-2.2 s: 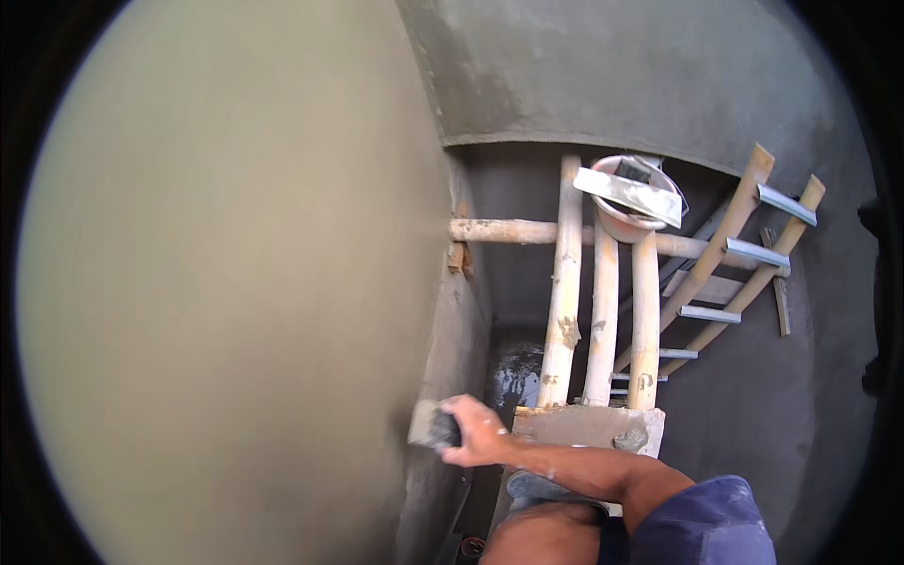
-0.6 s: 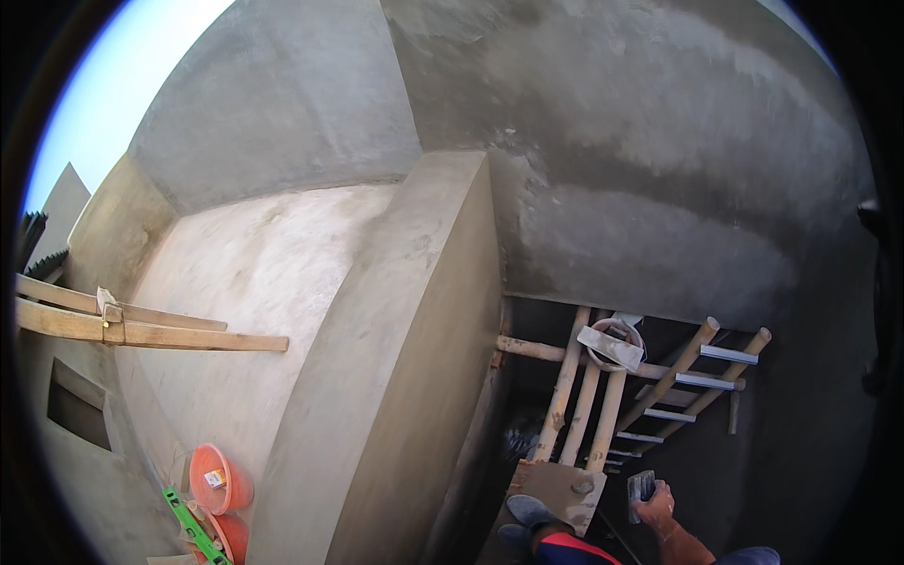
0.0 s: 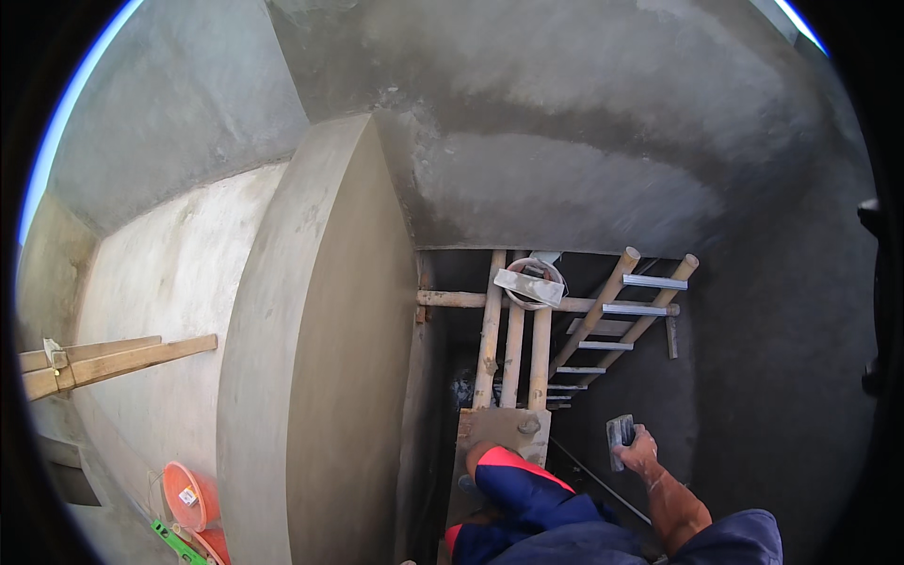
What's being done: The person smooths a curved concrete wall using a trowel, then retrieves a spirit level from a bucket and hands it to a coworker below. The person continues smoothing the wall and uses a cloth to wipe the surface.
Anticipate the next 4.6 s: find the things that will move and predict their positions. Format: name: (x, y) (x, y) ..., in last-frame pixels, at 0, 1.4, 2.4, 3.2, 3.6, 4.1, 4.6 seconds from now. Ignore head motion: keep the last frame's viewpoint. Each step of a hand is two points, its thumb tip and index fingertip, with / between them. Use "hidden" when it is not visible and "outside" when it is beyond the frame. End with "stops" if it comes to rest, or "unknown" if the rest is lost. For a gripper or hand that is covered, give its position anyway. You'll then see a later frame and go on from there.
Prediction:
grey sponge float with black grip: (620, 439) (576, 278) (572, 279) (542, 266) (519, 270) (484, 291) (470, 329)
cement-stained pink bucket: (533, 285) (533, 285) (533, 285) (533, 285) (533, 285) (478, 315) (472, 358)
flat steel plastering trowel: (528, 287) (528, 287) (511, 285) (522, 288) (495, 305) (475, 343) (492, 387)
left hand: outside/(413, 562) (486, 346)/(484, 349) (493, 293)/(490, 296) (532, 305)/(526, 307) (494, 326)/(490, 332) (481, 314)/(485, 311) (474, 355)/(469, 344)
right hand: (617, 449)/(636, 430) (576, 274)/(575, 283) (574, 275)/(569, 280) (545, 264)/(537, 268) (522, 263)/(509, 273) (481, 284)/(472, 302) (464, 319)/(462, 344)

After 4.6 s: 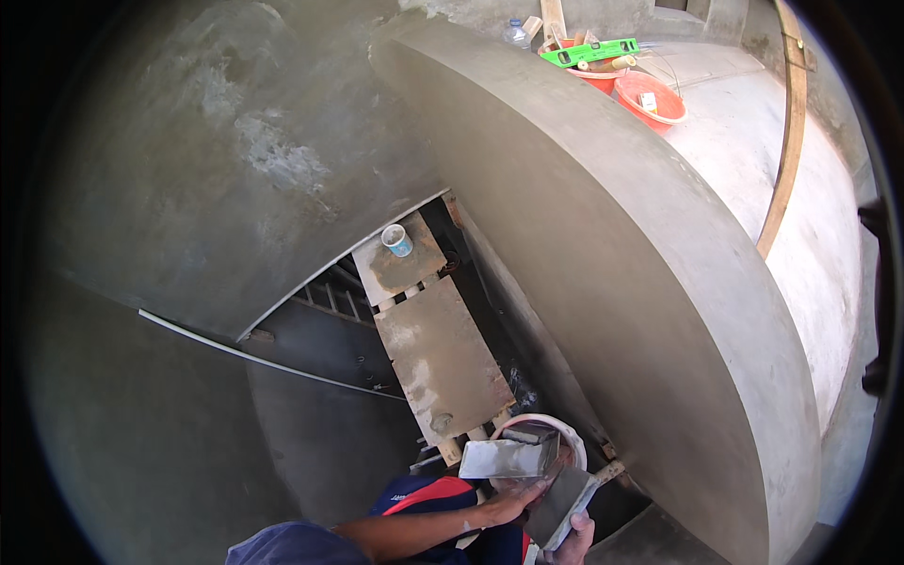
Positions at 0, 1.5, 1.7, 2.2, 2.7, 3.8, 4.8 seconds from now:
grey sponge float with black grip: (562, 508) (538, 477) (549, 475) (564, 482) (575, 494) (579, 497) (584, 489)
cement-stained pink bucket: (538, 456) (539, 462) (546, 461) (553, 466) (559, 474) (554, 481) (552, 479)
flat steel plastering trowel: (503, 459) (545, 458) (555, 455) hidden hidden hidden hidden
left hand: (541, 482)/(552, 483) (531, 480)/(528, 450) (539, 478)/(534, 453) (549, 480)/(549, 456) (566, 484)/(563, 465) (570, 490)/(565, 470) (572, 489)/(570, 467)
right hand: (574, 518)/(561, 487) (537, 483)/(549, 462) (546, 483)/(560, 462) (563, 488)/(576, 471) (572, 498)/(585, 482) (574, 503)/(588, 487) (580, 497)/(592, 480)

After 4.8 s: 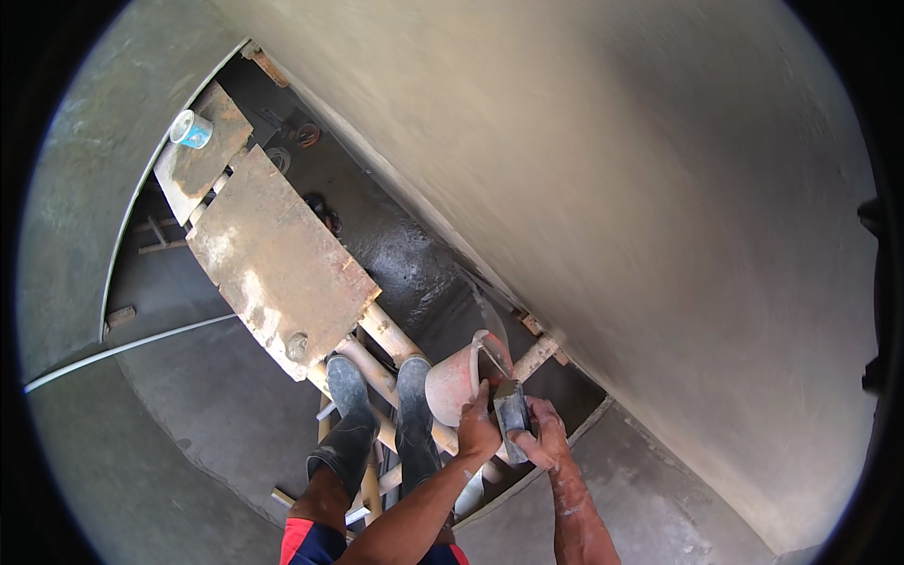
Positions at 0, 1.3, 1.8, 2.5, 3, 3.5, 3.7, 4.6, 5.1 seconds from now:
grey sponge float with black grip: (513, 420) (491, 429) (359, 441) (228, 400) (326, 274) (378, 240) (383, 250) (384, 257) (377, 261)
cement-stained pink bucket: (468, 379) (462, 370) (414, 350) (225, 357) (272, 372) (318, 348) (328, 342) (295, 320) (242, 287)
flat steel plastering trowel: hidden hidden (409, 364) (199, 396) (261, 406) (298, 383) (310, 373) (272, 356) (200, 331)
left hand: (495, 414)/(483, 380) (465, 416)/(455, 384) (376, 410)/(368, 390) (175, 421)/(190, 402) (242, 372)/(250, 375) (291, 353)/(297, 356) (310, 345)/(315, 348) (270, 324)/(272, 324) (198, 310)/(192, 313)
right hand: (509, 435)/(522, 401) (489, 444)/(499, 403) (371, 473)/(362, 415) (215, 431)/(235, 356) (329, 292)/(323, 253) (376, 257)/(376, 223) (386, 266)/(386, 235) (385, 270)/(386, 243) (376, 275)/(374, 245)

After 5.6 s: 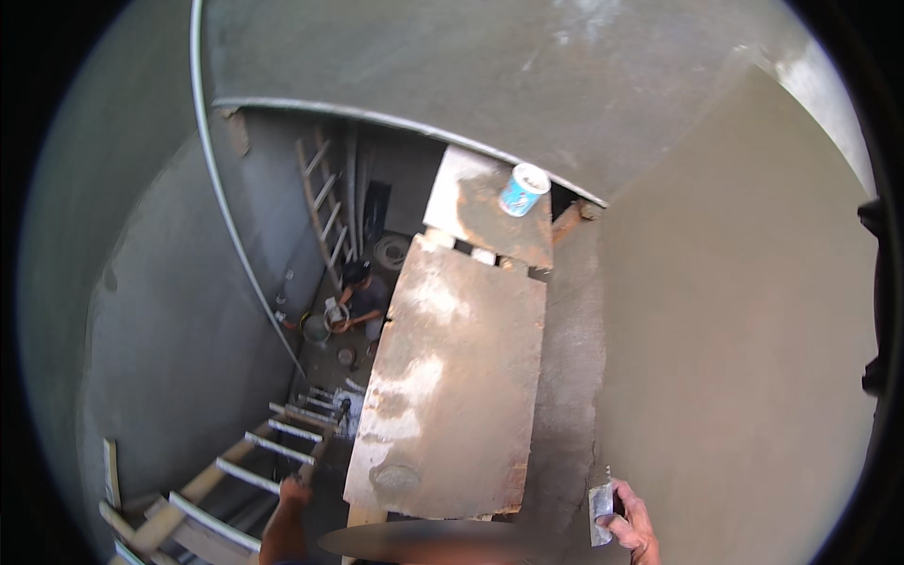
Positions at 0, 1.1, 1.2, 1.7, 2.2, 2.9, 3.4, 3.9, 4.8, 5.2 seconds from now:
grey sponge float with black grip: (602, 510) (742, 515) (778, 532) hidden hidden hidden hidden hidden outside outside
left hand: (307, 485)/(298, 478) (354, 452)/(381, 433) (333, 427)/(350, 418) (414, 496)/(399, 461) outside/(363, 556) (628, 436)/(599, 432) (667, 468)/(650, 468) (639, 481)/(625, 484) (609, 486)/(608, 479) (600, 482)/(600, 463)
right hand: (597, 524)/(601, 488) (739, 558)/(719, 528) (783, 561)/(759, 533) unknown

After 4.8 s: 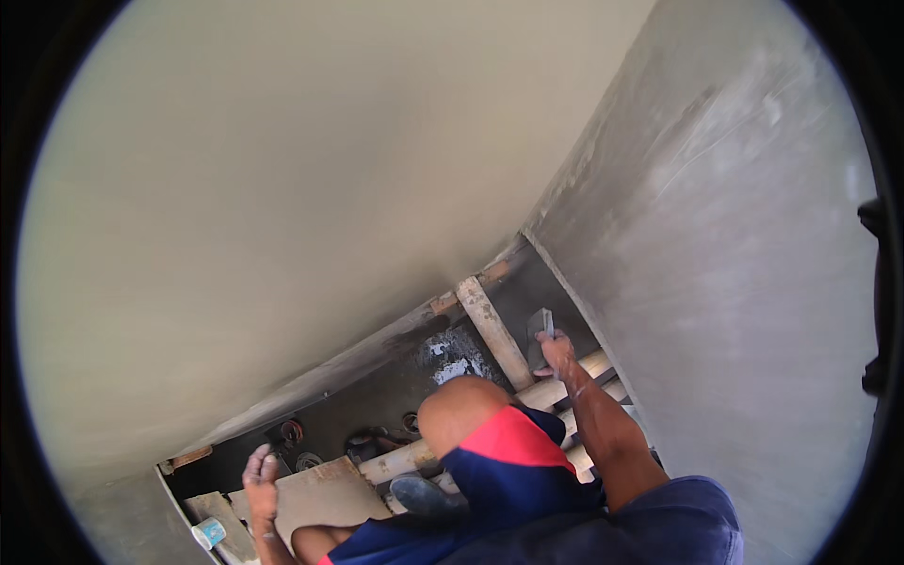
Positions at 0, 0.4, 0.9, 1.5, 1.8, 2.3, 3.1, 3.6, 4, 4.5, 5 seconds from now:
grey sponge float with black grip: (541, 339) (527, 310) (515, 327) (525, 327) (508, 329) (535, 319) (527, 329) (538, 340) (534, 342) (505, 370) (561, 319)
left hand: (270, 459)/(268, 448) (273, 482)/(266, 472) (271, 482)/(262, 468) (278, 476)/(271, 459) (281, 479)/(272, 463) (278, 480)/(269, 465) (278, 478)/(268, 462) (275, 476)/(267, 458) (275, 476)/(269, 460) (276, 470)/(269, 453) (285, 469)/(277, 451)
right hand: (537, 334)/(547, 331) (522, 307)/(532, 313) (509, 320)/(519, 328) (537, 321)/(518, 324) (519, 321)/(502, 319) (533, 313)/(535, 307) (529, 335)/(534, 321) (538, 358)/(549, 329) (529, 365)/(545, 326) (518, 378)/(509, 354) (577, 324)/(573, 316)

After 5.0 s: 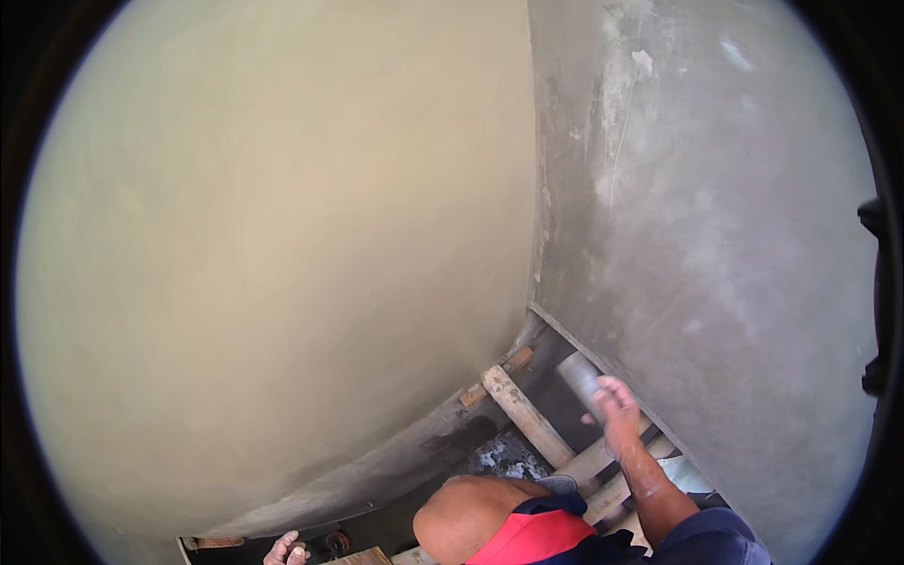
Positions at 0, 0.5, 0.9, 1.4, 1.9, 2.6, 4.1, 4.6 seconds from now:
grey sponge float with black grip: (585, 387) (538, 291) outside outside (510, 246) (498, 199) (498, 333) (496, 341)
left hand: (303, 553)/(297, 537) (306, 519)/(298, 501) (336, 494)/(331, 480) (329, 497)/(326, 482) (311, 522)/(310, 511) (299, 514)/(295, 503) (298, 533)/(295, 520) (295, 538)/(284, 520)
right hand: (601, 388)/(597, 381) (579, 302)/(538, 283) (475, 25)/outside outside (494, 276)/(522, 246) (480, 237)/(515, 202) (495, 332)/(510, 324) (490, 340)/(511, 332)

